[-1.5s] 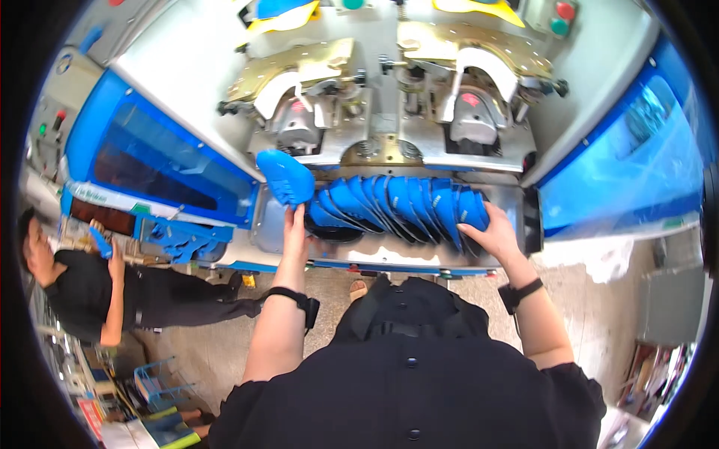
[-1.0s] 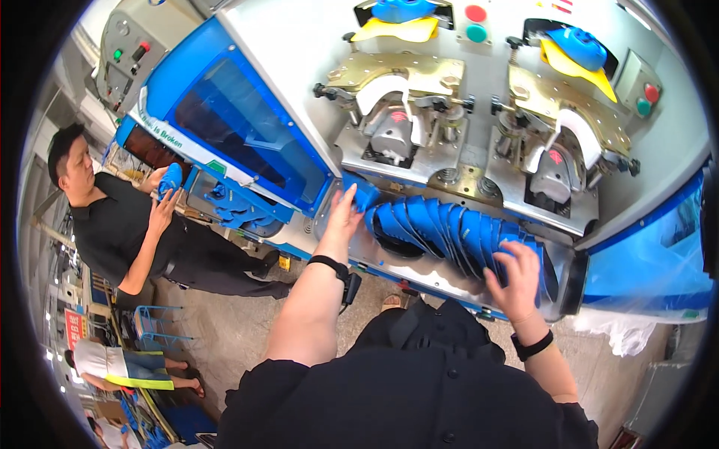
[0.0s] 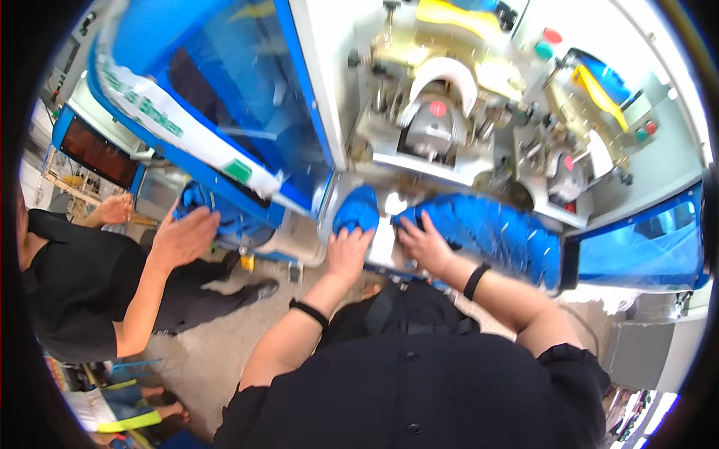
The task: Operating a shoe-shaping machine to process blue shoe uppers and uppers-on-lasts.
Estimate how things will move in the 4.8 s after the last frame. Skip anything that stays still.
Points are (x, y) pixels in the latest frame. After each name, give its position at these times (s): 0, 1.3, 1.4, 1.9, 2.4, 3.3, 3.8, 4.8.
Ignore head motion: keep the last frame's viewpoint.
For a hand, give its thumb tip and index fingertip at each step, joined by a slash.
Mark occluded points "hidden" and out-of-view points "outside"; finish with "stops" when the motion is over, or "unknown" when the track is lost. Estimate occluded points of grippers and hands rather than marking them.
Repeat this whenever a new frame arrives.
blue shoe upper: hidden hidden hidden hidden hidden (559, 259) (560, 253) (530, 232)
left hand: (362, 244)/(371, 231) (411, 166)/(420, 168) (413, 167)/(422, 168) (410, 160)/(419, 164) (409, 158)/(419, 164) (396, 159)/(406, 169) (371, 167)/(391, 179) (509, 230)/(526, 209)
right hand: (414, 257)/(407, 245) (417, 180)/(427, 164) (419, 166)/(432, 143) (411, 156)/(416, 141) (410, 153)/(417, 137) (399, 170)/(411, 138) (566, 245)/(563, 246) (550, 274)/(549, 239)

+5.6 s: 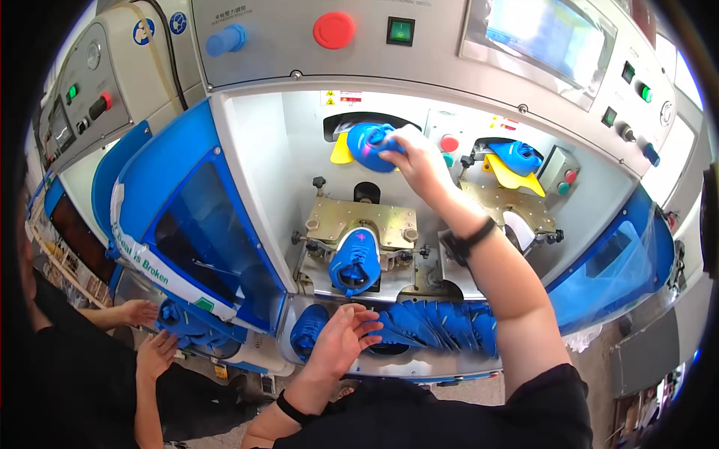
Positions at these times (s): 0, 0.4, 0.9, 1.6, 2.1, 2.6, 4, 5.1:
blue shoe upper: (516, 156) (516, 156) (516, 156) (514, 236) (495, 267) (493, 262) (496, 262) (498, 270)
left hand: (345, 309)/(361, 306) (319, 307)/(330, 306) (375, 318)/(386, 323) (467, 321)/(474, 324) (483, 290)/(487, 293) (481, 282)/(484, 288) (483, 281)/(478, 294) (486, 337)/(492, 348)
right hand: (385, 158)/(391, 143) (420, 189)/(427, 179) (527, 157)/(537, 149) (508, 272)/(520, 270) (500, 286)/(510, 270) (491, 278)/(493, 265) (491, 277)/(492, 265) (525, 336)/(524, 328)

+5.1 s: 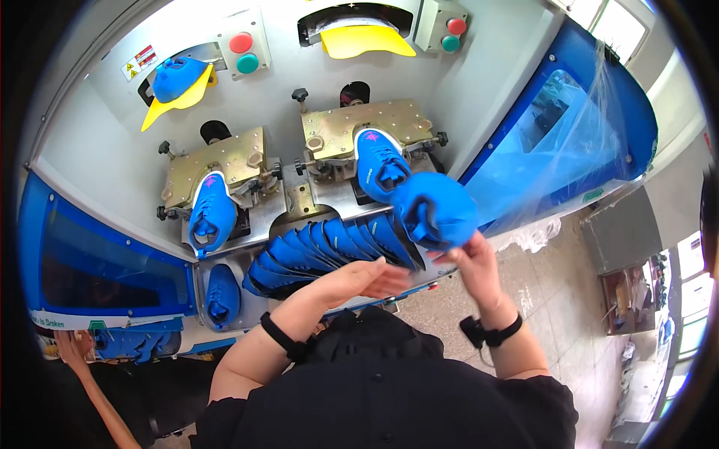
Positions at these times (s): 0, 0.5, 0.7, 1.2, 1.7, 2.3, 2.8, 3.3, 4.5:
blue shoe upper: (435, 211) (344, 199) (382, 79) (366, 21) stops
left hand: (382, 259)/(404, 267) (307, 194)/(328, 179) (280, 205)/(307, 194) (233, 263)/(251, 252) (254, 249)/(274, 249) (214, 223)/(229, 218) (221, 226)/(232, 229) (210, 239)/(236, 233) (215, 241)/(233, 236)
right hand: (444, 247)/(442, 235) (390, 270)/(390, 251) (412, 149)/(422, 126) (443, 40)/(449, 29) (436, 94)/(419, 88) (234, 255)/(223, 237) (242, 258)/(227, 238) (245, 258)/(228, 235) (248, 257)/(229, 236)

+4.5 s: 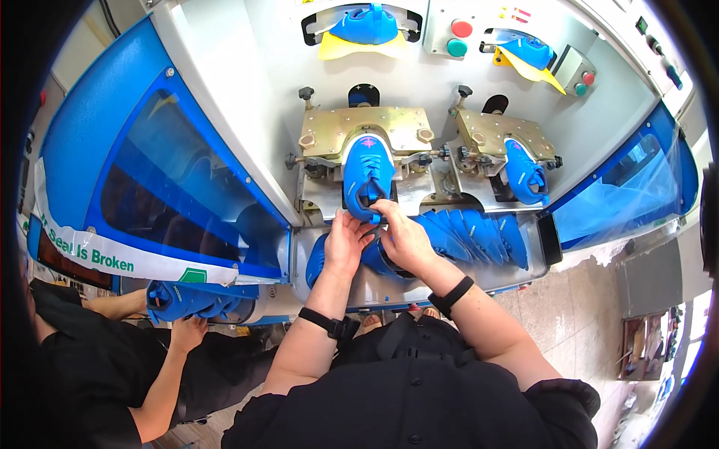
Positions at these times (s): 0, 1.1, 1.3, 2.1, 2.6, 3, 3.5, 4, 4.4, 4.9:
blue shoe upper: (367, 177) (368, 178) (368, 178) (370, 176) (366, 171) (360, 171) (365, 181) (344, 252) (309, 278) (325, 268)
left hand: (337, 210)/(360, 209) (346, 212)/(361, 208) (346, 212)/(361, 208) (348, 210)/(363, 207) (350, 204)/(363, 205) (341, 196)/(359, 196) (349, 204)/(368, 204) (353, 286)/(342, 273) (297, 304)/(302, 300) (341, 287)/(308, 268)
right hand: (387, 232)/(376, 206) (388, 232)/(377, 206) (387, 232)/(376, 207) (377, 229)/(376, 206) (375, 213)/(372, 197) (366, 209)/(367, 193) (373, 232)/(372, 215) (396, 304)/(376, 304) (366, 297)/(357, 290) (354, 265)/(345, 245)

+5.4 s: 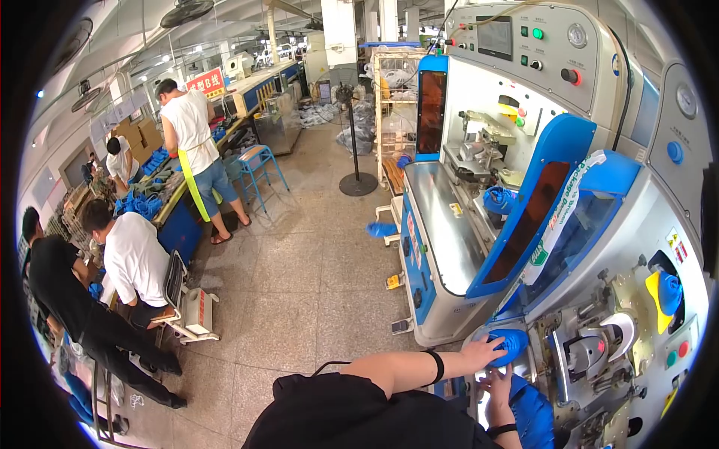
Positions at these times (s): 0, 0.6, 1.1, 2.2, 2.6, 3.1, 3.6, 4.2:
blue shoe upper: (670, 293) (670, 293) (674, 306) (588, 350) (589, 350) (588, 350) (586, 352) (580, 354)
left hand: (489, 357)/(504, 351) (492, 364)/(497, 355) (533, 393)/(547, 381) (563, 351)/(563, 363) (563, 351)/(561, 363) (561, 350)/(559, 361) (558, 346)/(554, 357) (541, 376)/(532, 396)
right hand: (492, 373)/(508, 363) (486, 380)/(491, 367) (680, 309)/(689, 307) (570, 350)/(580, 344) (572, 350)/(581, 344) (568, 349)/(581, 344) (559, 352)/(578, 345) outside

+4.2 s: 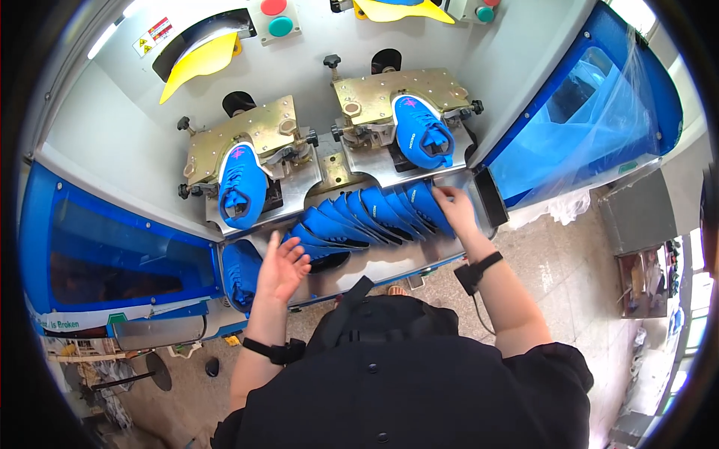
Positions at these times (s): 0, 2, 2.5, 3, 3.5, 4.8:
blue shoe upper: (422, 132) (341, 200) (345, 202) (316, 239) (231, 278) (232, 280)
blue shoe upper: (433, 208) (307, 271) (308, 262) (303, 266) (294, 250) (165, 63)
left hand: (271, 234)/(296, 240) (304, 280)/(279, 267) (314, 277)/(287, 259) (318, 279)/(293, 259) (327, 283)/(306, 258) (203, 278)/(216, 254)
right hand: (442, 188)/(445, 190) (365, 197)/(355, 181) (373, 210)/(381, 197) (350, 271)/(339, 250) (237, 298)/(230, 281) (194, 57)/(202, 40)

